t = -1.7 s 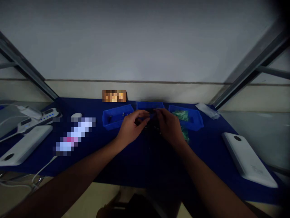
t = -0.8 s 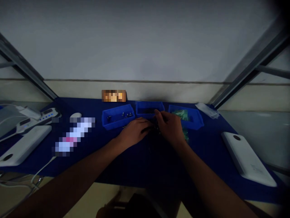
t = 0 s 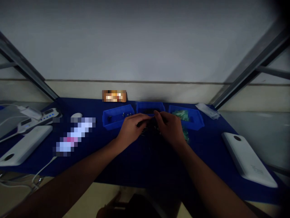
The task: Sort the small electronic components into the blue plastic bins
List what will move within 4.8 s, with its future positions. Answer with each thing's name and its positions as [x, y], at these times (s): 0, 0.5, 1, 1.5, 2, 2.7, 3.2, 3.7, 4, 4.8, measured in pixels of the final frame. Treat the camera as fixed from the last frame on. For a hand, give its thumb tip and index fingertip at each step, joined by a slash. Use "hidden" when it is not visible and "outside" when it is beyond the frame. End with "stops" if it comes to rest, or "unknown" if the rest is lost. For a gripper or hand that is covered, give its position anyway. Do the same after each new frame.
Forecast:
left hand: [146, 121]/[153, 118] [147, 117]/[148, 113] [148, 117]/[147, 110] [149, 118]/[147, 109] [147, 117]/[147, 110] [149, 118]/[151, 114] [153, 123]/[152, 112] [147, 115]/[149, 109] [144, 113]/[148, 115] [145, 118]/[148, 113]
right hand: [156, 112]/[157, 123] [153, 118]/[150, 115] [151, 121]/[150, 113] [152, 119]/[150, 112] [152, 120]/[149, 115] [153, 118]/[150, 116] [153, 120]/[147, 118] [153, 117]/[150, 115] [154, 113]/[155, 123] [144, 131]/[142, 130]

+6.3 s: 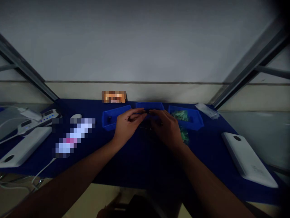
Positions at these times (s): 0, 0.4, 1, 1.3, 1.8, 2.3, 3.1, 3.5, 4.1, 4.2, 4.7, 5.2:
left hand: [146, 116]/[145, 110] [147, 121]/[149, 118] [146, 117]/[147, 111] [147, 120]/[152, 114] [148, 121]/[148, 116] [146, 116]/[145, 110] [143, 115]/[146, 112] [144, 116]/[146, 112] [148, 118]/[152, 114] [147, 117]/[151, 113] [148, 120]/[148, 115] [147, 117]/[148, 111]
right hand: [153, 118]/[149, 111] [155, 118]/[148, 113] [156, 118]/[151, 111] [152, 119]/[150, 118] [155, 117]/[148, 113] [152, 117]/[148, 116] [148, 128]/[146, 127] [151, 123]/[147, 122] [153, 118]/[151, 111] [151, 120]/[149, 112] [153, 117]/[149, 114] [155, 117]/[149, 108]

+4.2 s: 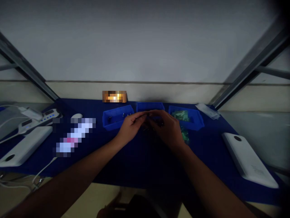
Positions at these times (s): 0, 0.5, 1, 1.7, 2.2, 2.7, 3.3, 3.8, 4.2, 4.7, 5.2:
small green plastic parts bag: [184, 134] [184, 134] [184, 134] [184, 134] [184, 134] [184, 134] [184, 134] [179, 136] [164, 116] [151, 118] [155, 116]
left hand: [147, 116]/[151, 113] [149, 120]/[148, 115] [147, 117]/[148, 111] [147, 119]/[147, 115] [149, 120]/[148, 117] [143, 113]/[144, 109] [142, 113]/[145, 111] [145, 115]/[147, 114] [152, 121]/[157, 125] [149, 117]/[151, 119] [151, 119]/[150, 115]
right hand: [151, 120]/[149, 112] [154, 117]/[149, 114] [155, 117]/[150, 108] [154, 117]/[149, 114] [154, 119]/[148, 116] [156, 113]/[154, 118] [172, 124]/[171, 124] [184, 140]/[183, 137] [169, 118]/[167, 117] [155, 121]/[154, 111] [158, 118]/[159, 115]

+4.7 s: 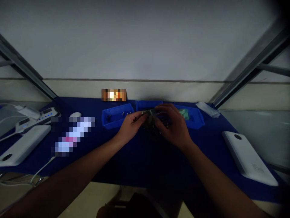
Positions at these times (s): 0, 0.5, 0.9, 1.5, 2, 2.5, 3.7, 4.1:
small green plastic parts bag: [152, 116] [155, 114] [151, 114] [152, 116] [150, 117] [152, 115] [166, 110] [179, 112]
left hand: [149, 115]/[151, 117] [151, 118]/[150, 113] [149, 116]/[152, 114] [151, 118]/[149, 112] [153, 122]/[152, 116] [152, 120]/[150, 113] [152, 120]/[149, 106] [151, 120]/[151, 109]
right hand: [155, 120]/[154, 110] [158, 116]/[159, 114] [154, 121]/[152, 114] [156, 117]/[157, 115] [157, 115]/[155, 116] [157, 116]/[158, 113] [168, 110]/[168, 103] [185, 108]/[183, 106]

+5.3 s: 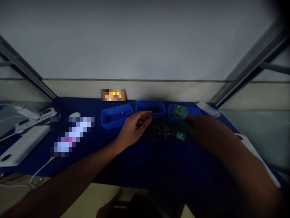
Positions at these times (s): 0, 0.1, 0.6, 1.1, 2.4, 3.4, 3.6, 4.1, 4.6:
small green plastic parts bag: [180, 118] [180, 117] [155, 117] [155, 115] [152, 114] [148, 115] [149, 114] [155, 115] [151, 115]

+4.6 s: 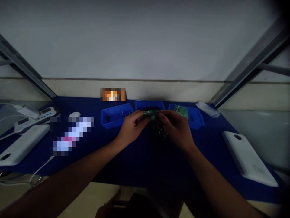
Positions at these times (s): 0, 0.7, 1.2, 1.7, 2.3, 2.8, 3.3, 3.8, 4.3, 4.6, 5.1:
small green plastic parts bag: [151, 115] [174, 109] [178, 110] stops
small green plastic parts bag: hidden [180, 136] [180, 136] [178, 135] [176, 134] [176, 132] [156, 121] [158, 116] [156, 117] stops
left hand: [150, 119]/[152, 117] [147, 115]/[146, 109] [150, 121]/[153, 118] [151, 123]/[155, 121] [152, 124]/[156, 121] [152, 124]/[156, 121] [154, 121]/[152, 116] [154, 122]/[154, 116] [154, 123]/[157, 117] [152, 120]/[156, 118] [152, 119]/[153, 116]
right hand: [159, 115]/[157, 113] [178, 110]/[177, 101] [178, 123]/[176, 122] [183, 135]/[181, 134] [184, 137]/[181, 137] [179, 135]/[180, 133] [159, 124]/[153, 119] [159, 119]/[162, 114] [158, 118]/[160, 117] [160, 116]/[155, 122] [159, 117]/[162, 116]

